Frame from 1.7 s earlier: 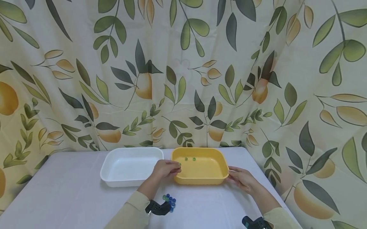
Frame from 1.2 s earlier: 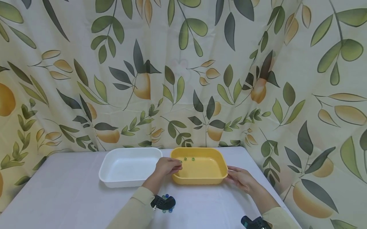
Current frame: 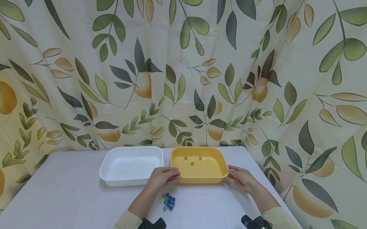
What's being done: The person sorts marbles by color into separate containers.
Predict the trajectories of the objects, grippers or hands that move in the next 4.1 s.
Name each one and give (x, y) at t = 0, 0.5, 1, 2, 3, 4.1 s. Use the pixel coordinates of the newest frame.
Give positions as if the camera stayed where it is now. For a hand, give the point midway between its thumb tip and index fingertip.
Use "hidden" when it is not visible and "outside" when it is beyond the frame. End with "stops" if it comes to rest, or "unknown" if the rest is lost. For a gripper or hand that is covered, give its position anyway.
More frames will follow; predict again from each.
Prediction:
left hand: (184, 170) (171, 185) (166, 191) (171, 195) (171, 196) (169, 193)

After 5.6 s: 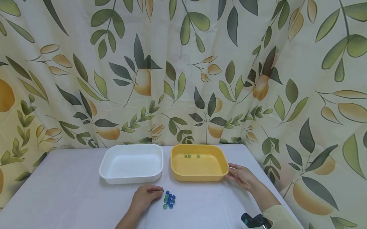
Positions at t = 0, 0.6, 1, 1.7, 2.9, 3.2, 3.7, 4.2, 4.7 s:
green glass marble: (162, 191) (161, 190) (162, 188) (170, 183) (180, 167) (182, 165) (183, 161) (184, 158) (216, 166)
left hand: (170, 191) (169, 190) (169, 188) (178, 184) (187, 167) (188, 166) (189, 162) (190, 159) (189, 158)

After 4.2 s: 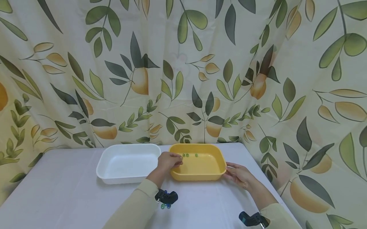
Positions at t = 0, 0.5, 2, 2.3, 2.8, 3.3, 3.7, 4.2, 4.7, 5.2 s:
green glass marble: (182, 158) (214, 166) (214, 166) (214, 166) (214, 166) (214, 166) hidden hidden hidden hidden
left hand: (188, 158) (187, 157) (171, 182) (166, 189) (166, 198) (168, 203) stops

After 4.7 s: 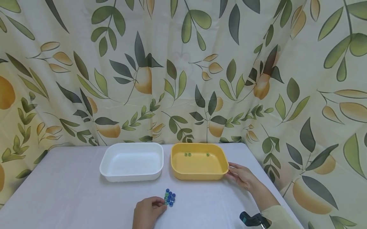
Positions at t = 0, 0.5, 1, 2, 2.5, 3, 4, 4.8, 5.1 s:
green glass marble: (165, 204) (165, 203) (164, 202) (164, 201) (164, 197) (166, 189) (177, 170) (182, 158) (184, 155)
left hand: (173, 204) (172, 203) (171, 202) (171, 201) (170, 198) (172, 191) (183, 172) (187, 161) (188, 159)

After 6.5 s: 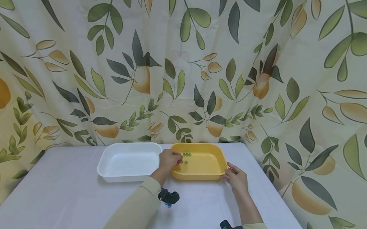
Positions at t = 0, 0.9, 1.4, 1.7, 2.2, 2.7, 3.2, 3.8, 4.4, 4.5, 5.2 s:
left hand: (188, 156) (188, 159) (183, 167) (174, 175) (168, 193) (169, 197) stops

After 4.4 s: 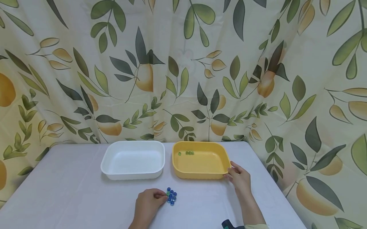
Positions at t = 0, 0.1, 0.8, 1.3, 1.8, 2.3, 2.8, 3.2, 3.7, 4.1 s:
green glass marble: (167, 196) (167, 196) (166, 194) (164, 193) (166, 189) (170, 184) (176, 175) (179, 165) (181, 159) (180, 158)
left hand: (173, 197) (173, 197) (171, 195) (170, 193) (172, 191) (177, 184) (183, 175) (186, 166) (187, 159) (187, 158)

